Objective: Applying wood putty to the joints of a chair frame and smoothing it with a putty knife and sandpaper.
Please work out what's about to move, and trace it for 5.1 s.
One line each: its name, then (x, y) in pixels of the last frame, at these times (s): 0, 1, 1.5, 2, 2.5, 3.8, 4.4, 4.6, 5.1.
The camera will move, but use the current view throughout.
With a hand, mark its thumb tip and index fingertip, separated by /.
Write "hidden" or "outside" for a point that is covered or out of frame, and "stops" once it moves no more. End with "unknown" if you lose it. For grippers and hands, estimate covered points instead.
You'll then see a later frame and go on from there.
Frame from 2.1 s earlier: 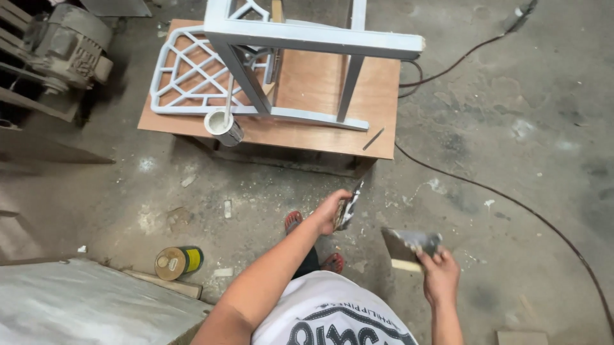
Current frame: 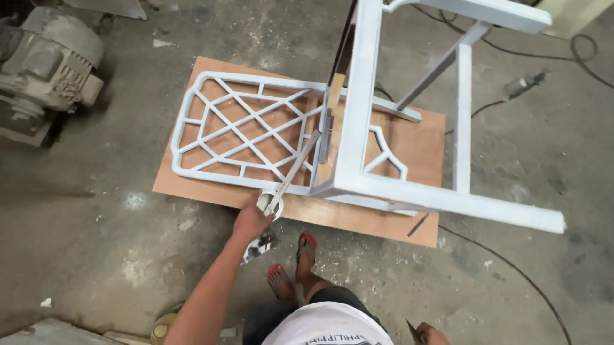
putty-smeared wide scraper: (255, 250) (249, 230) (236, 240) (241, 236) (241, 239) (219, 256) (231, 248) (216, 250) (126, 244)
wide putty knife with pale wooden grip: (415, 334) (380, 271) (303, 258) (276, 227) (276, 227) (279, 226) (278, 231) (283, 225) (279, 234)
long wooden stirring stick: (294, 171) (279, 176) (239, 207) (247, 200) (243, 201) (211, 222) (225, 210) (219, 206) (216, 196)
left hand: (274, 216)/(259, 191) (268, 195)/(269, 193) (251, 209)/(249, 209) (259, 200)/(252, 214) (255, 201)/(256, 207) (233, 211)/(240, 211) (249, 210)/(251, 210) (244, 204)/(237, 208) (114, 247)/(114, 237)
right hand: (407, 340)/(416, 337) (378, 273)/(383, 270) (298, 267)/(299, 246) (275, 246)/(272, 220) (278, 242)/(271, 214) (282, 225)/(286, 226) (281, 226)/(288, 225) (281, 228)/(286, 222) (284, 245)/(288, 244)

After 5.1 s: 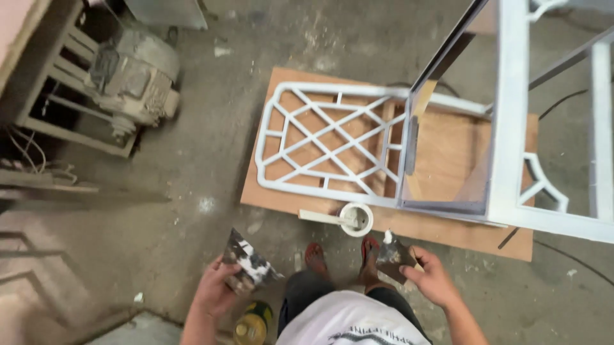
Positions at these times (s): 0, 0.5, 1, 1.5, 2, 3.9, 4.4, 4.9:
putty-smeared wide scraper: (248, 264) (351, 255) (459, 315) outside (554, 342) outside outside outside
wide putty knife with pale wooden grip: (396, 258) (404, 319) (579, 329) outside outside outside (575, 184) (497, 196)
left hand: (240, 267)/(238, 257) (333, 240)/(362, 243) (457, 308)/(462, 276) outside (553, 344)/(539, 311) outside/(610, 228) outside/(602, 225) outside/(605, 223)
right hand: (403, 269)/(409, 269) (397, 329)/(382, 316) outside outside outside outside (596, 169)/(557, 193) (520, 184)/(487, 197)

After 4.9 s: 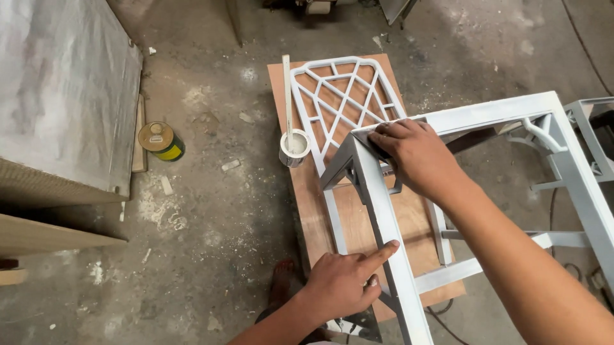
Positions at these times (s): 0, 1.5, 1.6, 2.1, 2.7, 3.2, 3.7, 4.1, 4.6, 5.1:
wide putty knife with pale wooden grip: (374, 144) (378, 153) (377, 166) (378, 137) (373, 137) (387, 161) (376, 159) (379, 160) (369, 114) (385, 159)
right hand: (393, 156)/(370, 134) (393, 161)/(368, 150) (402, 176)/(370, 158) (387, 150)/(370, 134) (386, 146)/(364, 132) (422, 170)/(375, 154) (401, 161)/(364, 151) (413, 168)/(367, 154) (346, 174)/(359, 169) (403, 174)/(366, 160)

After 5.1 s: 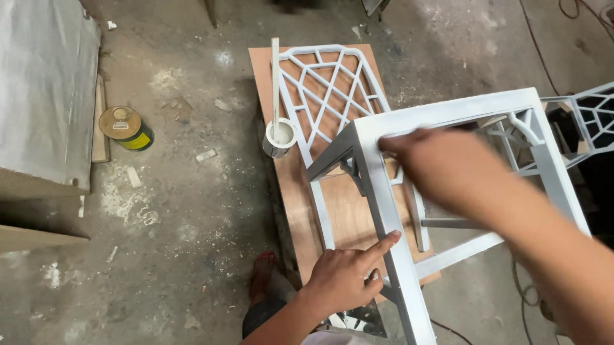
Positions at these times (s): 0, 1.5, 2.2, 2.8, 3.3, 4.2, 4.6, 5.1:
putty-smeared wide scraper: (355, 320) (354, 320) (359, 317) (357, 319) (357, 320) (349, 230) (308, 205) (266, 238)
wide putty knife with pale wooden grip: (391, 149) (424, 153) (418, 139) (399, 157) (391, 187) (428, 222) (424, 198) (402, 201)
left hand: (373, 272)/(397, 232) (372, 273)/(396, 231) (374, 271)/(400, 232) (373, 270)/(399, 231) (375, 273)/(399, 231) (338, 232)/(347, 233) (296, 212)/(297, 205) (251, 236)/(245, 260)
right hand: (411, 163)/(371, 150) (434, 170)/(425, 165) (419, 169)/(380, 155) (425, 166)/(385, 151) (416, 198)/(376, 183) (430, 257)/(402, 234) (445, 215)/(405, 195) (415, 221)/(379, 212)

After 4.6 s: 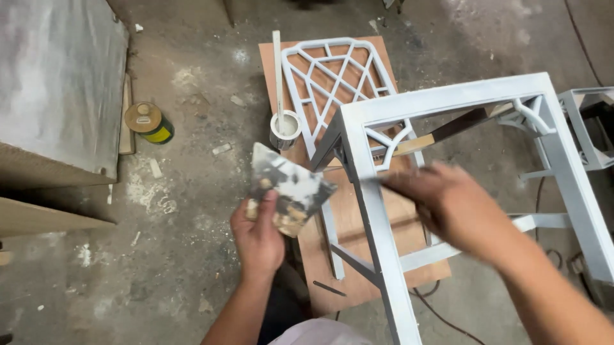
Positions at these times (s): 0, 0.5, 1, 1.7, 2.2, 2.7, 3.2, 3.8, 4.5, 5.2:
putty-smeared wide scraper: (286, 190) (252, 222) (268, 221) (271, 223) (278, 227) (282, 232) (283, 240) (283, 247) (334, 323) (343, 331)
wide putty knife with pale wooden grip: (398, 184) (379, 187) (382, 182) (396, 227) (406, 206) (419, 239) (411, 214) (434, 304) (420, 244) outside
left hand: (273, 195)/(276, 189) (238, 220)/(231, 241) (254, 219)/(235, 223) (256, 221)/(248, 219) (263, 224)/(268, 224) (266, 229)/(271, 230) (265, 237)/(270, 235) (265, 247)/(268, 239) (318, 302)/(342, 285) (330, 307)/(365, 285)
right hand: (420, 201)/(378, 180) (392, 208)/(354, 198) (411, 197)/(360, 185) (411, 265)/(368, 250) (418, 232)/(366, 219) (432, 281)/(387, 257) (426, 248)/(379, 230) outside/(402, 316) (437, 280)/(393, 258) outside

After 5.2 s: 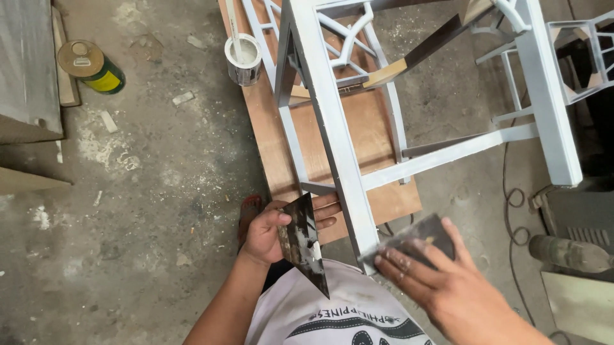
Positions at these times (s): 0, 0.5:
wide putty knife with pale wooden grip: (411, 245) (405, 222)
left hand: (288, 218)/(327, 197) (296, 221)/(315, 218)
right hand: (413, 291)/(375, 262) (411, 278)/(369, 255)

